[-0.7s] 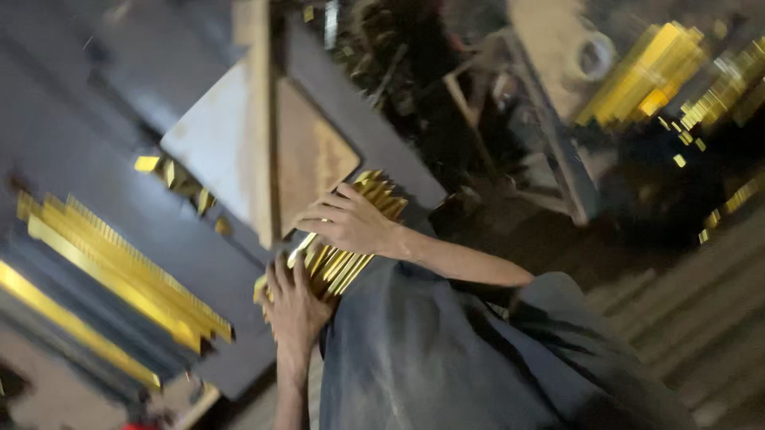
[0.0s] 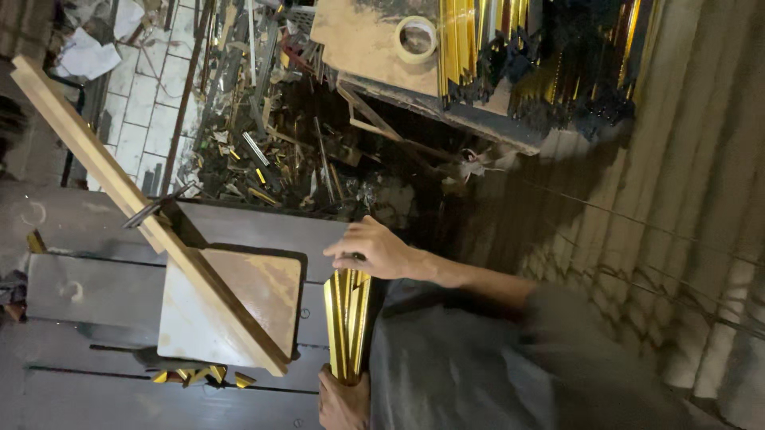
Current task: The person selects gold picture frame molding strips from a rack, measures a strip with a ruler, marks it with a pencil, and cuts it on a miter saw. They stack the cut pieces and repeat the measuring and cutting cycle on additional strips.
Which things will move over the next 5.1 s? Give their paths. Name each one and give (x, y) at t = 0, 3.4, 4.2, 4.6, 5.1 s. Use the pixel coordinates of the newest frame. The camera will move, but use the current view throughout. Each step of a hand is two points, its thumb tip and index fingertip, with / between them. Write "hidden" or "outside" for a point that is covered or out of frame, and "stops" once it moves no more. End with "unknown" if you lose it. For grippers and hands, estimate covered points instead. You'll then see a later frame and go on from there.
bundle of gold molding strips: (348, 322) (330, 47) stops
left hand: (361, 372)/(327, 367) (350, 275)/(339, 276) outside outside outside
right hand: (335, 269)/(327, 253) outside/(400, 2) (336, 205)/(332, 201) stops

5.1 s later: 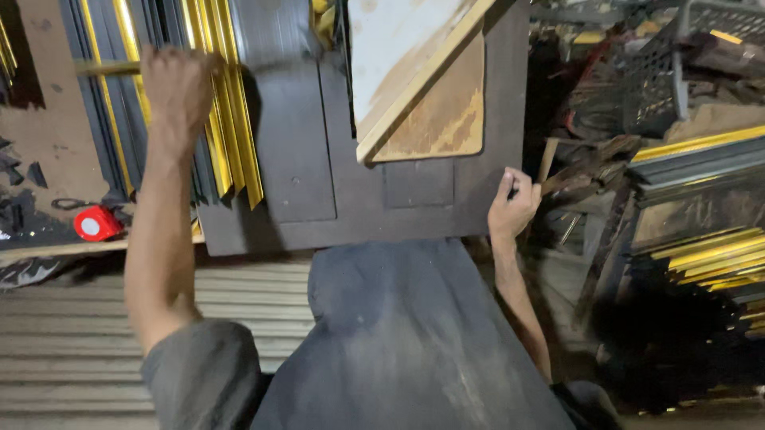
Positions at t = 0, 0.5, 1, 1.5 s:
long gold molding strip: (191, 66) (113, 81) (209, 124) (327, 167)
left hand: (192, 58)/(205, 57) (117, 61)/(117, 73) (203, 137)/(197, 128) (323, 172)/(316, 164)
right hand: (508, 174)/(510, 171) (504, 178)/(505, 174) (504, 176)/(505, 172) (396, 132)/(407, 94)

